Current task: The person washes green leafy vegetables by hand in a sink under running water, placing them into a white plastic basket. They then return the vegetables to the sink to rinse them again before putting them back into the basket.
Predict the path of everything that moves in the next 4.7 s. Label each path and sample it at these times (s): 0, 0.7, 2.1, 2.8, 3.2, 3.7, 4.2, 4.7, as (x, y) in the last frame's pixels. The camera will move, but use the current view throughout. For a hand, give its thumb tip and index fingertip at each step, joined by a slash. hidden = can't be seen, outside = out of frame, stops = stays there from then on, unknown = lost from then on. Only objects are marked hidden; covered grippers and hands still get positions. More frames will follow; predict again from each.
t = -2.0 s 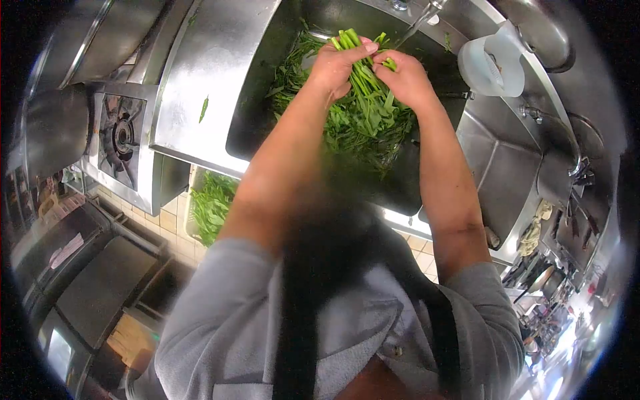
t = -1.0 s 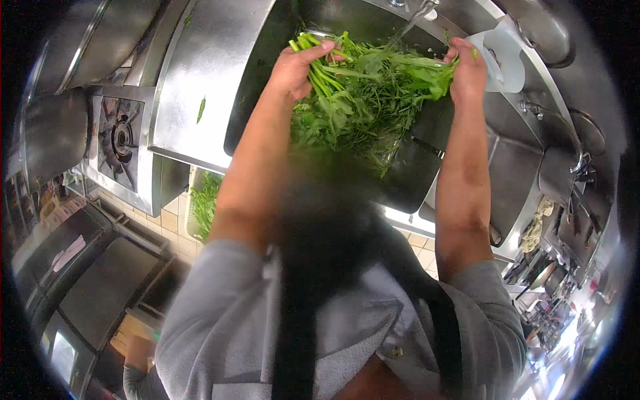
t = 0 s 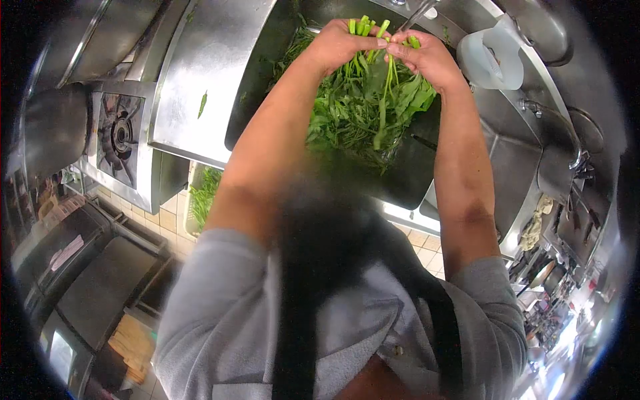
bunch of leafy greens: (380, 75) (374, 75) (368, 82) (369, 83) (372, 87) (370, 88) (369, 87) (372, 77)
left hand: (385, 42)/(382, 35) (361, 35)/(363, 35) (367, 37)/(363, 37) (368, 38)/(364, 40) (370, 53)/(370, 50) (364, 43)/(361, 40) (368, 48)/(362, 45) (348, 39)/(342, 39)
right hand: (389, 44)/(388, 41) (413, 38)/(409, 37) (379, 59)/(380, 51) (402, 38)/(400, 43) (386, 45)/(386, 45) (368, 64)/(370, 66) (375, 58)/(377, 52) (420, 33)/(418, 33)

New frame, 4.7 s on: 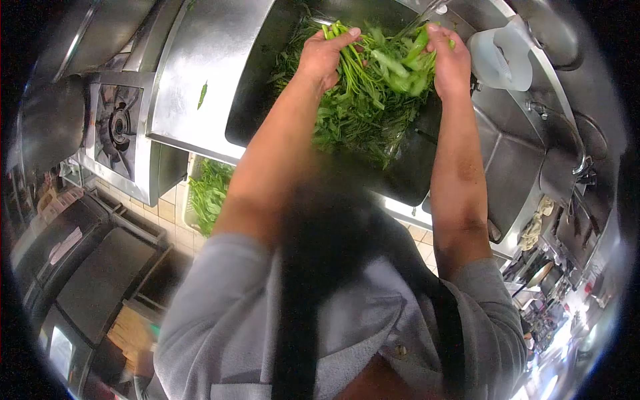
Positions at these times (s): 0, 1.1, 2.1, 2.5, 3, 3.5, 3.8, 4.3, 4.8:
left hand: (356, 30)/(349, 30) (353, 30)/(348, 29) (374, 41)/(372, 36) (374, 34)/(366, 35) (350, 30)/(345, 33) (327, 16)/(333, 22) (350, 20)/(348, 17) (365, 20)/(362, 24) (352, 17)/(350, 21)
right hand: (431, 28)/(428, 28) (427, 34)/(420, 31) (388, 61)/(386, 59) (382, 56)/(387, 51) (419, 42)/(414, 39) (397, 37)/(401, 37) (382, 53)/(383, 48) (372, 49)/(374, 45) (390, 37)/(385, 41)

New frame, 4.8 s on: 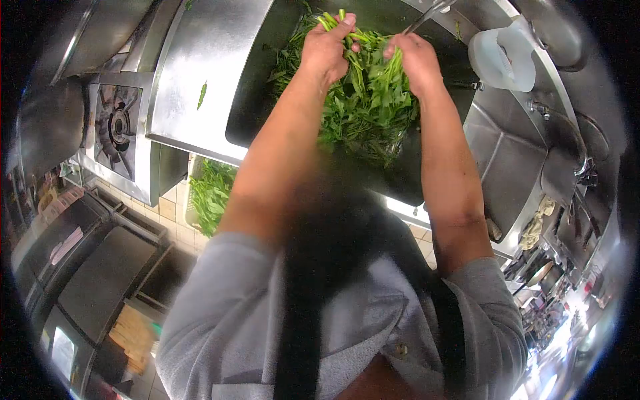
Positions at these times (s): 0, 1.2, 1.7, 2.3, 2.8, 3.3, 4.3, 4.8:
bunch of leafy greens: (378, 72) (384, 80) (393, 81) (408, 75) (408, 76) (409, 73) (410, 80) (431, 85)
left hand: (354, 15)/(351, 19) (360, 23)/(364, 23) (334, 14)/(344, 16) (378, 31)/(376, 27) (377, 26)/(372, 28) (353, 20)/(343, 24) (391, 29)/(388, 30) (418, 3)/(414, 10)
right hand: (392, 36)/(387, 39) (384, 52)/(385, 48) (399, 48)/(398, 44) (412, 51)/(410, 49) (408, 56)/(408, 51) (447, 33)/(441, 32) (412, 48)/(413, 43) (456, 40)/(446, 36)

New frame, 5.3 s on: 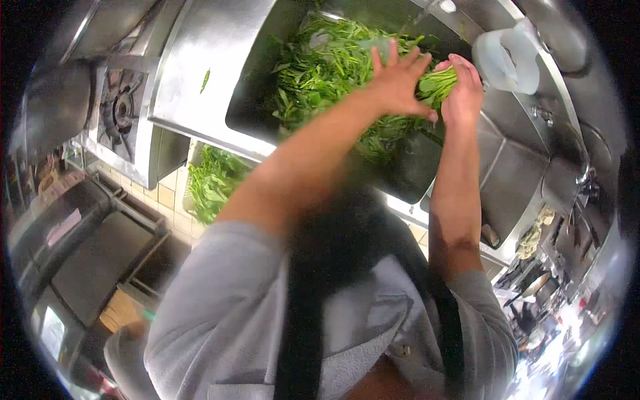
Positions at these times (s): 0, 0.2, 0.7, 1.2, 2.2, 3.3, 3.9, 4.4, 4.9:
bunch of leafy greens: (434, 86) (408, 89) (178, 196) (208, 180) (204, 172) stops
left hand: (431, 106)/(431, 53) (415, 107)/(404, 80) (191, 186)/(179, 178) (224, 162)/(200, 165) (232, 82)/(201, 65) (241, 71)/(212, 46) (241, 74)/(211, 47) unknown
right hand: (456, 58)/(452, 54) (438, 55)/(432, 49) (432, 100)/(416, 87) (434, 170)/(432, 159) (389, 61)/(387, 57) (307, 60)/(316, 55) (309, 55)/(328, 53) (295, 70)/(311, 50) (314, 62)/(329, 53)

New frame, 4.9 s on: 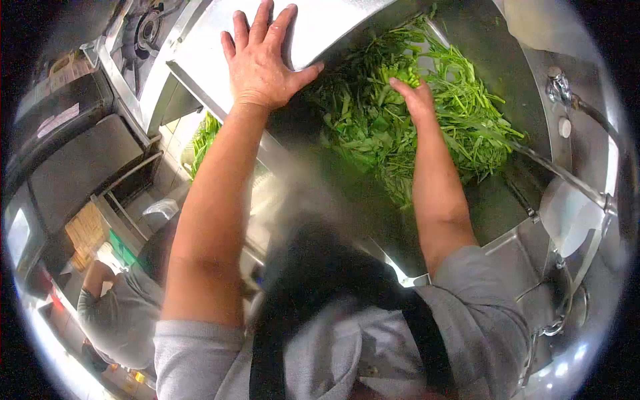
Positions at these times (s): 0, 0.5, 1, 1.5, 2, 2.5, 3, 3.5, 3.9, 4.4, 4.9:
bunch of leafy greens: (385, 105) (385, 110) (393, 122) (423, 143) (474, 147) (511, 179) (533, 192) (530, 241) (535, 243) (525, 248) (526, 252)
right hand: (397, 78)/(416, 74) (390, 78)/(411, 84) (392, 88)/(402, 84) (453, 120)/(451, 118) (504, 118)/(500, 107) (530, 120)/(522, 104) (489, 177)/(518, 154) (513, 224)/(528, 200) (511, 231)/(526, 209) (505, 241)/(520, 220) (509, 244)/(523, 223)

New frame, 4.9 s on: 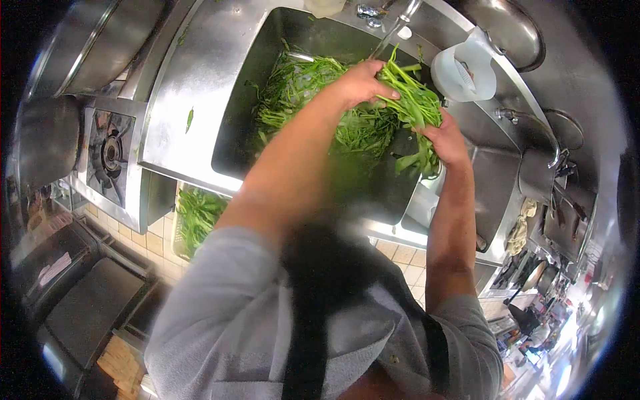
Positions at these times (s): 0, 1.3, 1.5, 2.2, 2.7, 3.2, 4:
bunch of leafy greens: (410, 102) (368, 98) (365, 98) (340, 79) (340, 83) (350, 92) (354, 90)
left hand: (394, 95)/(387, 69) (373, 73)/(373, 68) (370, 74)/(370, 69) (348, 47)/(344, 42) (351, 55)/(345, 55) (353, 48)/(354, 51) (362, 53)/(362, 45)
right hand: (422, 125)/(419, 105) (390, 122)/(393, 101) (394, 79)/(399, 69) (358, 55)/(355, 49) (367, 55)/(366, 52) (351, 67)/(352, 67) (371, 63)/(368, 58)

